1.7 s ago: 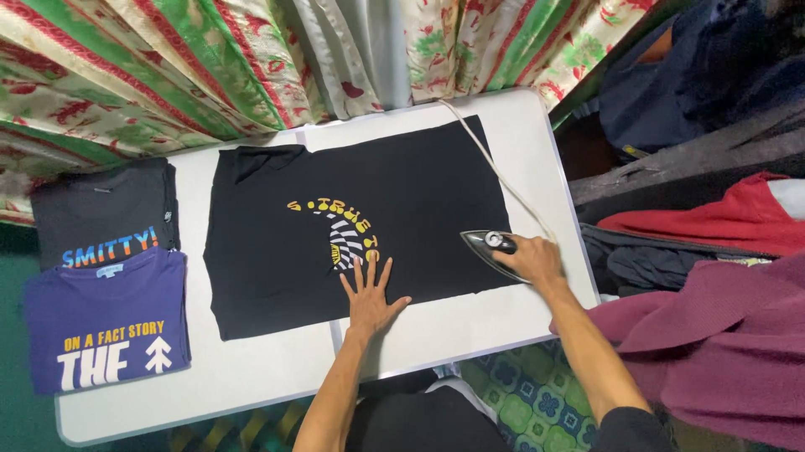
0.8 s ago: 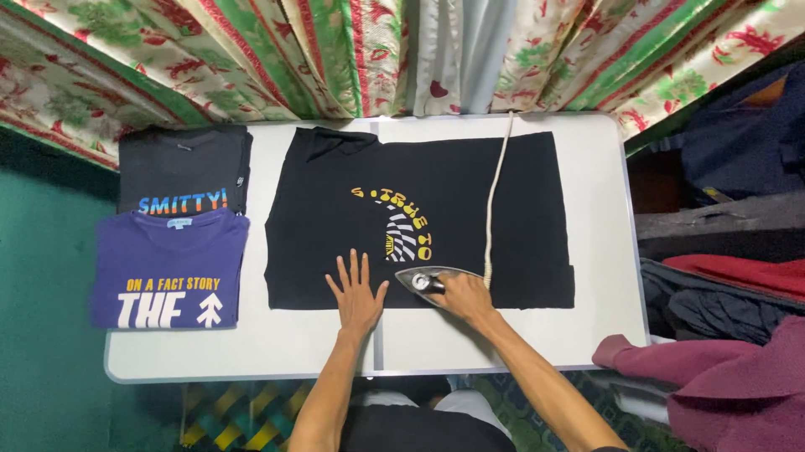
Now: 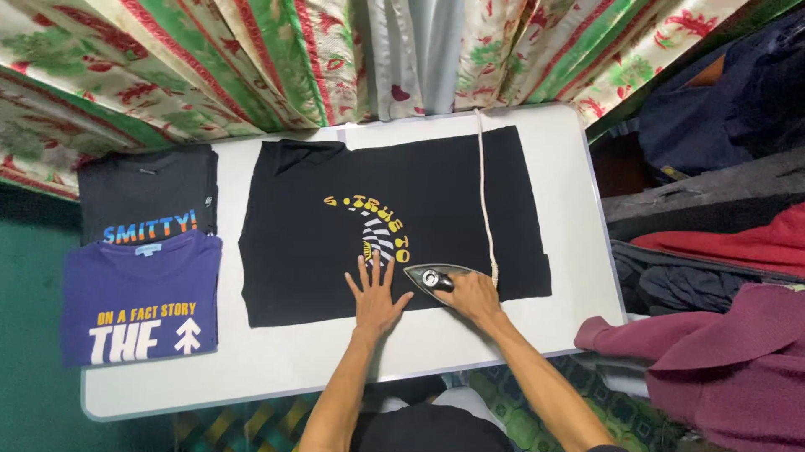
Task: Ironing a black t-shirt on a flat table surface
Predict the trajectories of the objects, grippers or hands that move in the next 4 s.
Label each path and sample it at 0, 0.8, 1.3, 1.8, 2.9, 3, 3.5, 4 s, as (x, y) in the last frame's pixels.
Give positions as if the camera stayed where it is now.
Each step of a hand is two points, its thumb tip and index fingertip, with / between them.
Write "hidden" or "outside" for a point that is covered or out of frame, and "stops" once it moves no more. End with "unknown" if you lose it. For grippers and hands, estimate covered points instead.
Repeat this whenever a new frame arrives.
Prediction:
black and silver corded clothes iron: (443, 282) (502, 257) (497, 269) (527, 243) (371, 273) (345, 276) (317, 282) (301, 291)
left hand: (413, 295)/(392, 259) (426, 290)/(418, 256) (441, 299)/(422, 257) (389, 300)/(385, 273) (276, 307)/(261, 284) (270, 307)/(248, 284) (272, 311)/(237, 281) (252, 301)/(237, 280)
right hand: (433, 289)/(450, 283) (490, 257)/(510, 256) (490, 273)/(510, 267) (525, 240)/(542, 240) (371, 283)/(383, 267) (345, 284)/(357, 269) (313, 295)/(323, 275) (301, 306)/(311, 287)

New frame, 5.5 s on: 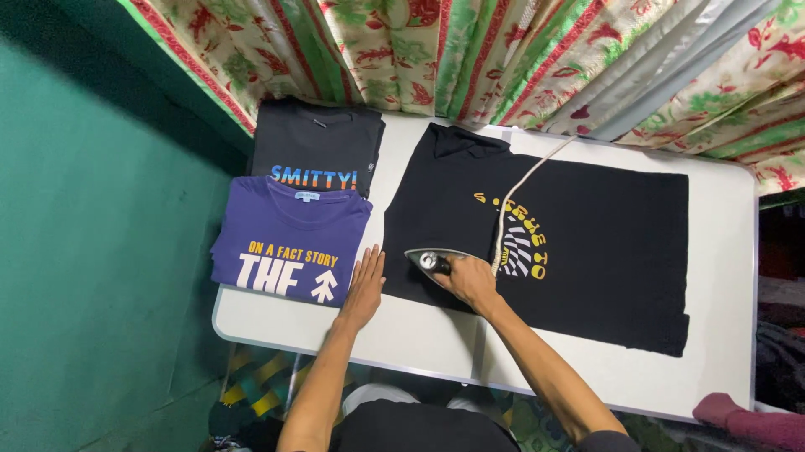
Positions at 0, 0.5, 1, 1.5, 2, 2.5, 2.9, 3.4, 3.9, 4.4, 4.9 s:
black and silver corded clothes iron: (443, 267) (430, 287) (430, 289) (432, 281) (439, 277) (448, 261) (463, 236) (452, 242) (482, 206) (453, 232) (479, 198)
left hand: (383, 278)/(384, 253) (384, 281)/(384, 251) (381, 281)/(382, 250) (381, 281)/(382, 248) (389, 275)/(381, 246) (406, 278)/(384, 251) (406, 277)/(384, 250) (423, 279)/(400, 248) stops
right hand: (434, 277)/(448, 267) (426, 302)/(437, 285) (428, 305)/(437, 288) (426, 292)/(439, 278) (434, 286)/(446, 275) (439, 268)/(453, 259) (457, 235)/(471, 234) (449, 251)/(462, 242) (478, 208)/(491, 201) (446, 237)/(461, 230) (473, 195)/(490, 191)

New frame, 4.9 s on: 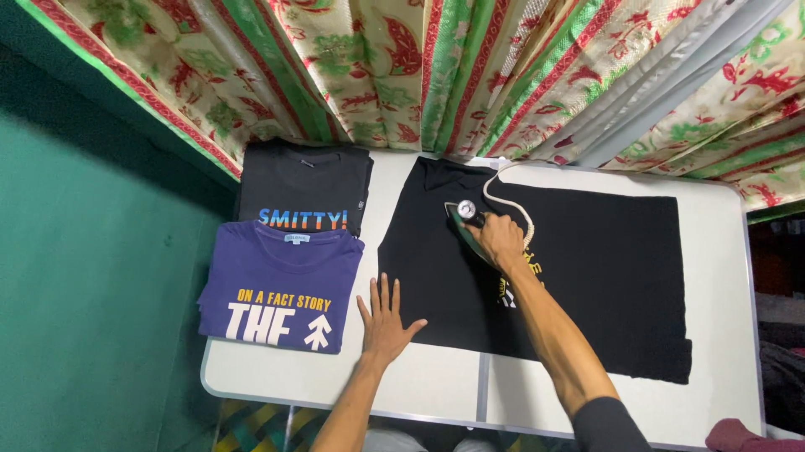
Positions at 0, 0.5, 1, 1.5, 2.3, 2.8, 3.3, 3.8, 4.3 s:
black and silver corded clothes iron: (473, 230) (446, 301) (495, 257) (466, 318) (466, 285) (481, 271) (446, 284) (467, 244) (442, 287)
left hand: (427, 319)/(398, 283) (424, 326)/(390, 280) (423, 325)/(405, 284) (424, 327)/(401, 281) (420, 317)/(400, 282) (409, 314)/(394, 285) (413, 313)/(386, 284) (421, 316)/(389, 284) (422, 319)/(388, 285)
right hand: (467, 227)/(484, 222) (445, 315)/(454, 300) (495, 257)/(511, 248) (463, 339)/(473, 317) (466, 295)/(479, 283) (478, 278)/(494, 268) (443, 298)/(454, 281) (463, 246)/(485, 236) (438, 298)/(450, 283)

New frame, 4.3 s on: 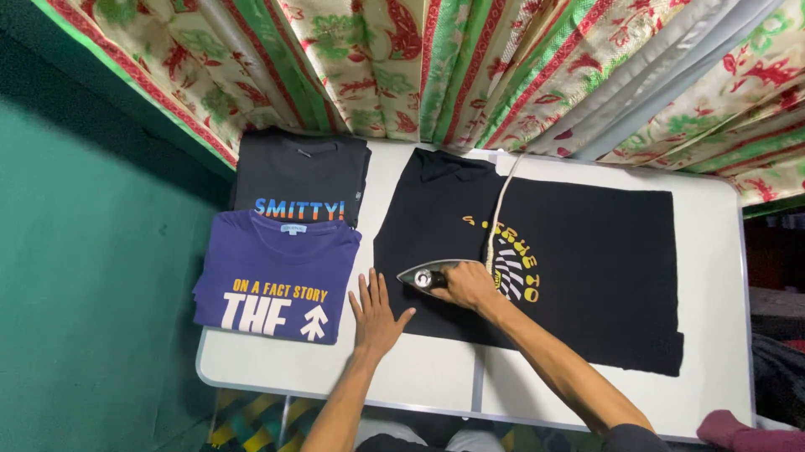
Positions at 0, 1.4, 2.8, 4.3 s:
black and silver corded clothes iron: (435, 279) (465, 272) (472, 263) (457, 225)
left hand: (415, 310)/(381, 276) (423, 324)/(382, 274) (432, 307)/(392, 270) (430, 309)/(390, 269)
right hand: (431, 290)/(444, 275) (463, 281)/(480, 268) (467, 271)/(484, 261) (448, 226)/(471, 219)

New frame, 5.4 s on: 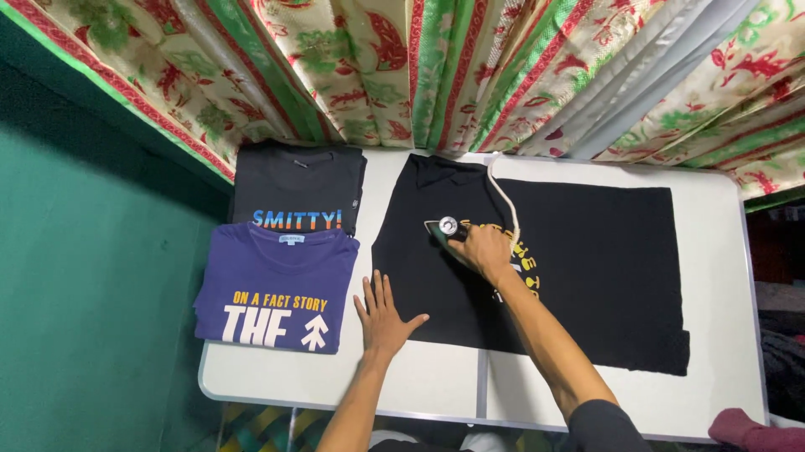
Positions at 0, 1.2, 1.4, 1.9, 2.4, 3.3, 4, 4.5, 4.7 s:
black and silver corded clothes iron: (457, 241) (459, 245) (478, 230) (453, 293) (507, 254) (473, 292) (459, 299) (489, 254) (462, 274)
left hand: (429, 317)/(386, 277) (428, 316)/(384, 278) (428, 317)/(384, 279) (428, 316)/(384, 278) (423, 313)/(391, 278) (427, 333)/(393, 280) (426, 343)/(393, 280) (426, 343)/(394, 281) (424, 333)/(392, 282)
right hand: (446, 243)/(471, 238) (453, 250)/(472, 244) (475, 228)/(493, 225) (449, 307)/(464, 293) (507, 253)/(525, 249) (469, 303)/(483, 289) (455, 313)/(470, 297) (484, 255)/(506, 251) (461, 285)/(476, 270)

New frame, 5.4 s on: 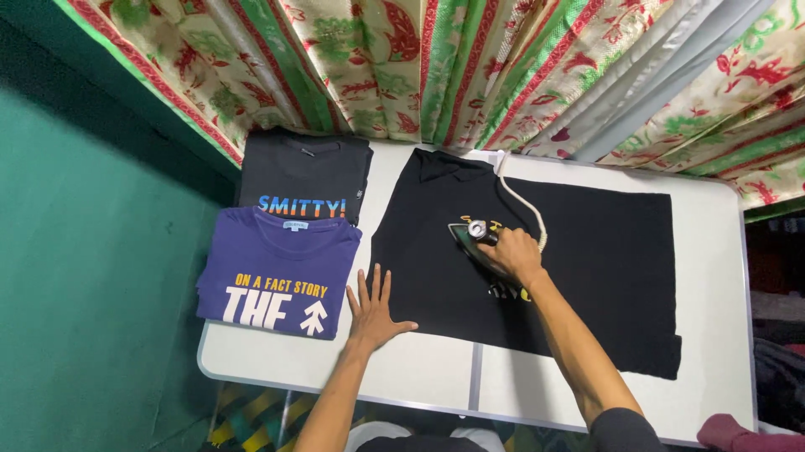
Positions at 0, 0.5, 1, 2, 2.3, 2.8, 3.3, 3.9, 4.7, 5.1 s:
black and silver corded clothes iron: (481, 245) (429, 275) (431, 265) (457, 236) (430, 279) (448, 234) (466, 232) (458, 282) (471, 298) (491, 268)
left hand: (420, 327)/(389, 273) (416, 321)/(377, 271) (417, 322)/(377, 271) (417, 321)/(378, 270) (416, 322)/(376, 270) (416, 322)/(376, 270) (415, 323)/(377, 270) (416, 323)/(377, 269) (440, 321)/(404, 276) (442, 323)/(401, 278)
right hand: (477, 247)/(496, 236) (425, 287)/(435, 268) (428, 270)/(440, 257) (455, 246)/(469, 237) (427, 290)/(436, 273) (445, 236)/(466, 231) (459, 235)/(475, 230) (456, 288)/(470, 279) (469, 312)/(480, 296) (487, 272)/(501, 264)

